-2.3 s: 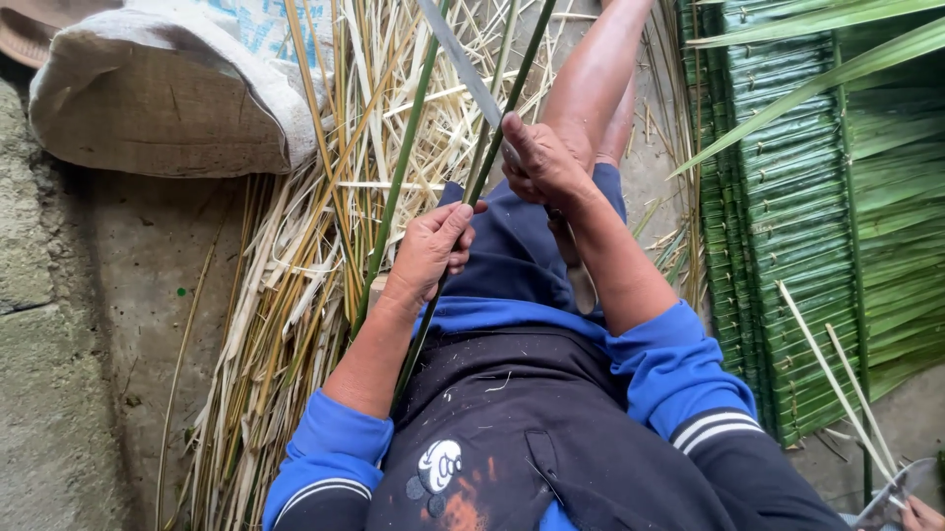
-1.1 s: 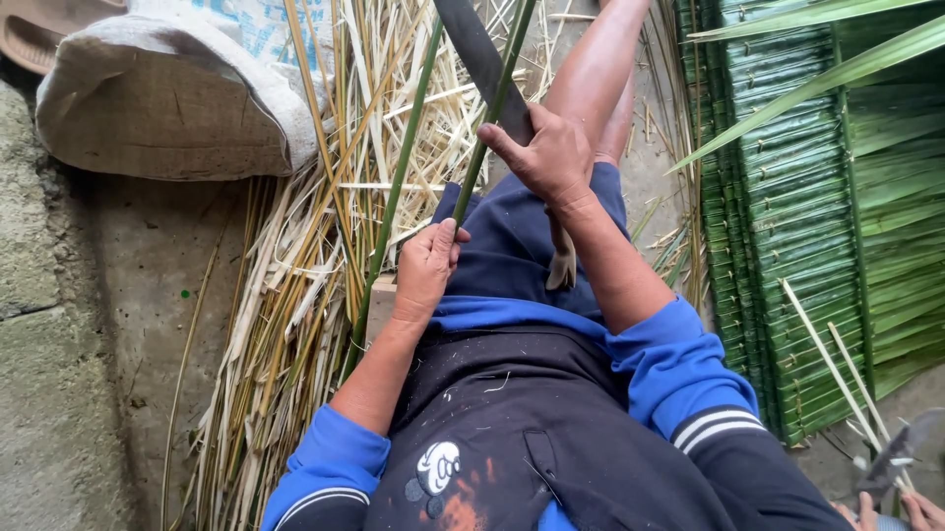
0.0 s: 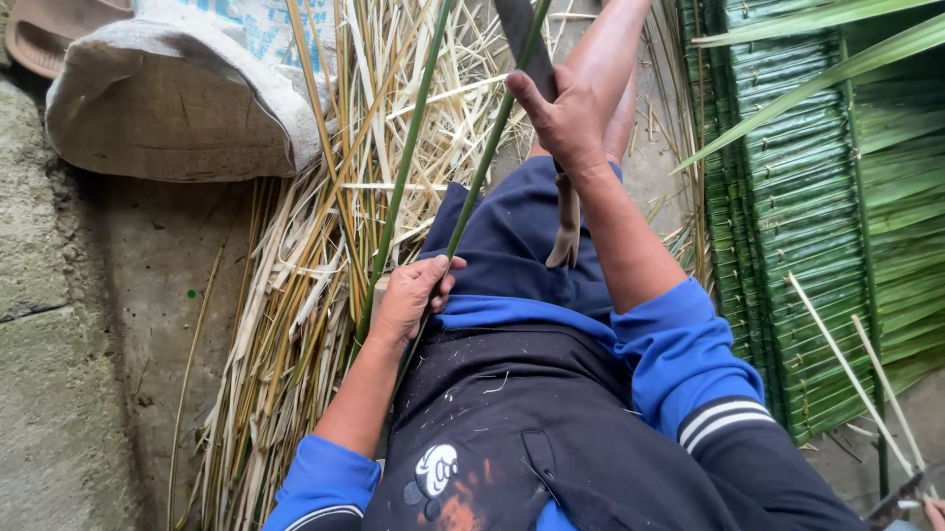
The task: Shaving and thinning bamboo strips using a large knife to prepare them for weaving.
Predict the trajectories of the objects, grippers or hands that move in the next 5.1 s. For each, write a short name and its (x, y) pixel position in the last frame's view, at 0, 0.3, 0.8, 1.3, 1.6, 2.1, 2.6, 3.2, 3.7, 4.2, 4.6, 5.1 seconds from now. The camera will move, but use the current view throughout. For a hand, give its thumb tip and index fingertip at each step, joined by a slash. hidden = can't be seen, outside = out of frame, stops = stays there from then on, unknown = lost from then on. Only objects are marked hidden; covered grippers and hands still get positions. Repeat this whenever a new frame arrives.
large knife with wooden handle: (540, 77) (540, 87) (531, 99) (529, 103) (533, 115) (538, 117) (549, 114) (515, 130) (544, 109) (531, 106) (536, 113) (516, 135)
long green and pale bamboo strip: (481, 170) (489, 155) (500, 153) (508, 152) (509, 149) (511, 144) (516, 148) (517, 145) (506, 175) (514, 156) (515, 150) (513, 144)
left hand: (442, 260)/(459, 267) (449, 258)/(461, 256) (461, 235)/(471, 233) (475, 216)/(484, 223) (477, 208)/(482, 227) (476, 207)/(484, 219) (490, 203)/(493, 232) (490, 200)/(501, 204) (464, 255)/(480, 265) (485, 215)/(494, 213) (485, 208)/(492, 205) (488, 202)/(494, 199)
right hand: (515, 78)/(531, 101) (501, 100)/(527, 108) (529, 105)/(540, 138) (530, 105)/(541, 152) (516, 120)/(541, 149) (489, 146)/(547, 133) (511, 131)/(544, 139) (507, 155)/(526, 154) (550, 99)/(560, 142) (535, 108)/(545, 156) (503, 136)/(532, 137) (487, 157)/(527, 159)

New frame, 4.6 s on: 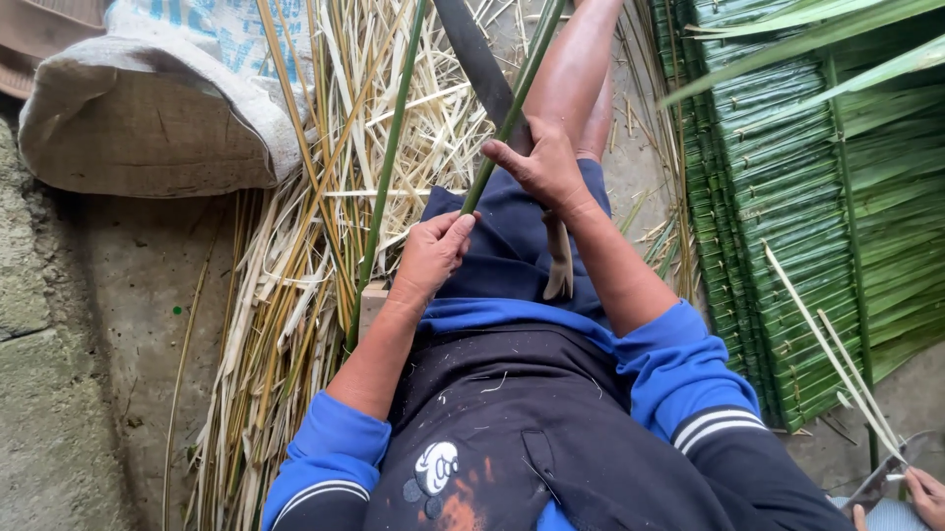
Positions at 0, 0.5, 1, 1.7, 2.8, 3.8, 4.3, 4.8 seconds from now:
large knife with wooden handle: (509, 121) (490, 144) (502, 102) (547, 87) (474, 144) (518, 57) (523, 61) (479, 97)
long green and pale bamboo strip: (492, 158) (489, 152) (472, 199) (495, 165) (478, 156) (461, 159) stops
left hand: (465, 216)/(473, 213) (468, 210)/(474, 207) (439, 254)/(465, 268) (456, 248)/(468, 247) (460, 216)/(470, 217) (408, 295)/(411, 304) (420, 283)/(411, 282) (428, 274)/(427, 275)
right hand: (478, 145)/(508, 145) (462, 167)/(503, 166) (505, 104)/(511, 142) (524, 86)/(536, 106) (482, 146)/(499, 186) (511, 49)/(525, 86) (491, 62)/(516, 86) (475, 91)/(499, 138)

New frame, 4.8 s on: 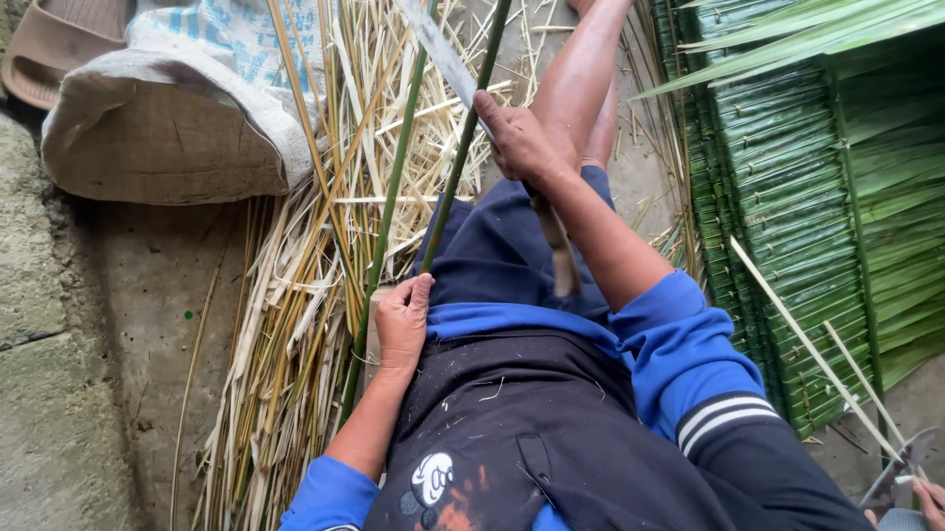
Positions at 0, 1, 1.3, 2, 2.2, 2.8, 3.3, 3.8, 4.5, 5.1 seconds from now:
large knife with wooden handle: (480, 106) (459, 136) (427, 163) (459, 123) (458, 101) (473, 107) (461, 136) (454, 155) (434, 192) (428, 216)
long green and pale bamboo strip: (459, 162) (447, 150) (439, 155) (440, 194) (437, 177) (443, 186) (441, 188) (442, 177) stops
left hand: (431, 280)/(430, 282) (430, 242)/(432, 247) (436, 215)/(436, 216) (434, 265)/(431, 262) (402, 328)/(397, 321) (392, 360)/(388, 357) (401, 340)/(391, 332) (403, 322)/(391, 312) (409, 314)/(396, 302) (413, 307)/(396, 291)
right hand: (476, 100)/(500, 146) (434, 166)/(474, 170) (419, 174)/(452, 193) (444, 120)/(469, 148) (447, 92)/(470, 124) (471, 66)/(474, 115) (456, 113)/(473, 160) (441, 153)/(466, 185) (428, 187)/(460, 219) (423, 194)/(460, 240)

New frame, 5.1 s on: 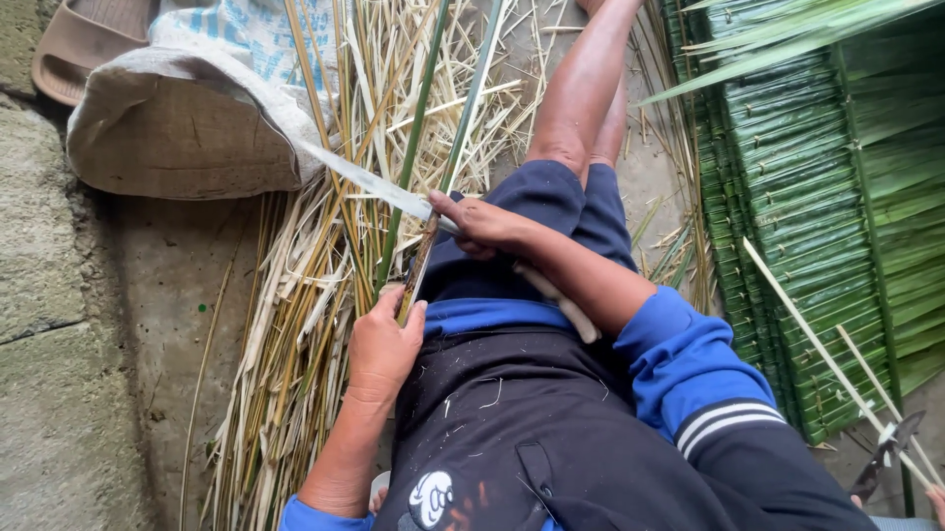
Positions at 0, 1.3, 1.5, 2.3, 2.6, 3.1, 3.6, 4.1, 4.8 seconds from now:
large knife with wooden handle: (436, 215) (429, 196) (466, 200) (539, 146) (527, 145) (529, 153) (625, 141) (600, 145) (534, 155)
long green and pale bamboo strip: (450, 171) (431, 168) (417, 169) (511, 166) (501, 156) (481, 158) (529, 148) (533, 163) (541, 168)
left hand: (420, 307)/(403, 291) (403, 265)/(404, 242) (398, 257)/(408, 240) (498, 279)/(501, 254) (497, 279)/(496, 254) (468, 179)/(491, 176) (541, 154)/(541, 138) (532, 122)/(550, 124) (533, 106)/(549, 122)
right hand: (431, 193)/(467, 240) (433, 193)/(453, 220) (461, 189)/(473, 214) (522, 128)/(529, 142) (498, 135)/(513, 141) (516, 146)/(523, 158) (621, 164)/(616, 166) (603, 157)/(601, 188) (559, 154)/(557, 187)

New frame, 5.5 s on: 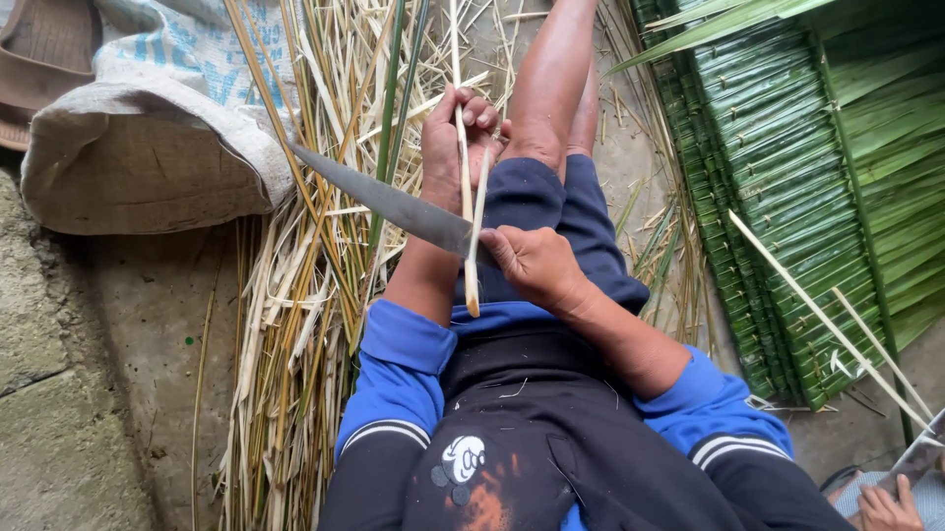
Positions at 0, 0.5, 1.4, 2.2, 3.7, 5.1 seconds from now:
large knife with wooden handle: (461, 237) (456, 305) (516, 182) (479, 167) (507, 128) (502, 125)
long green and pale bamboo strip: (464, 155) (425, 133) (379, 212) (402, 191) (413, 208) (458, 216)
left hand: (449, 82)/(460, 97) (417, 78)/(423, 84) (364, 258)/(392, 268) (397, 268)/(387, 245) (412, 251)/(409, 218) (432, 305)/(433, 272)
right hand: (492, 233)/(496, 252) (495, 292)/(486, 298) (506, 197)/(518, 199) (478, 173)/(489, 186) (461, 143)/(495, 138) (455, 141)/(479, 120)

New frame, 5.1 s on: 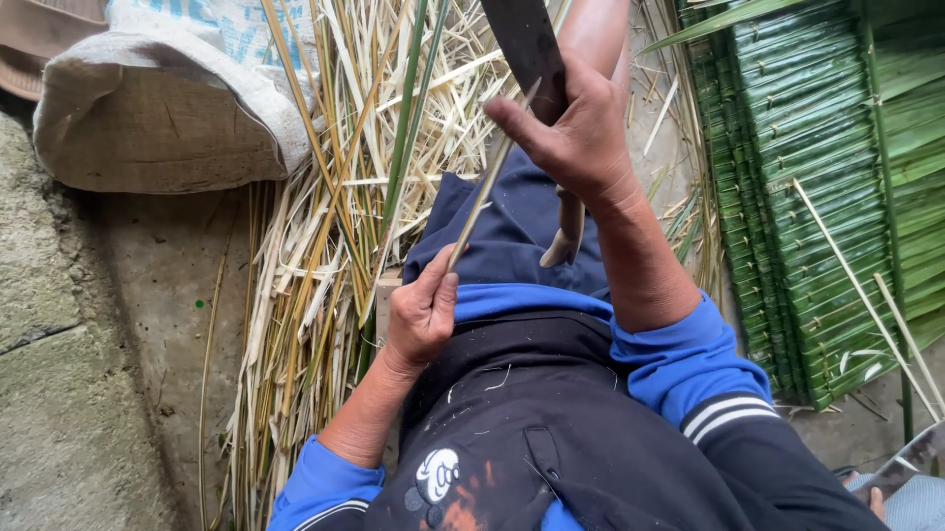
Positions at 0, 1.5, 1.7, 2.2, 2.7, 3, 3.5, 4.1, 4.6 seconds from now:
large knife with wooden handle: (545, 91) (556, 95) (554, 96) (542, 99) (523, 107) (527, 111) (520, 116) (531, 123) (501, 132)
long green and pale bamboo strip: (486, 189) (508, 189) (505, 186) (500, 181) (494, 180) (496, 181) (492, 176) (502, 170) (494, 177)
left hand: (452, 279)/(457, 245) (470, 282)/(477, 251) (467, 280)/(471, 247) (462, 279)/(469, 247) (459, 274)/(466, 240) (461, 270)/(467, 236) (460, 262)/(469, 229) (475, 266)/(487, 226) (467, 259)/(478, 223)
right hand: (495, 106)/(520, 85) (515, 120)/(537, 107) (507, 126)/(531, 97) (518, 121)/(524, 117) (503, 130)/(524, 140) (514, 132)/(533, 150) (497, 143)/(532, 150) (489, 161)/(517, 110) (481, 152)/(506, 143)

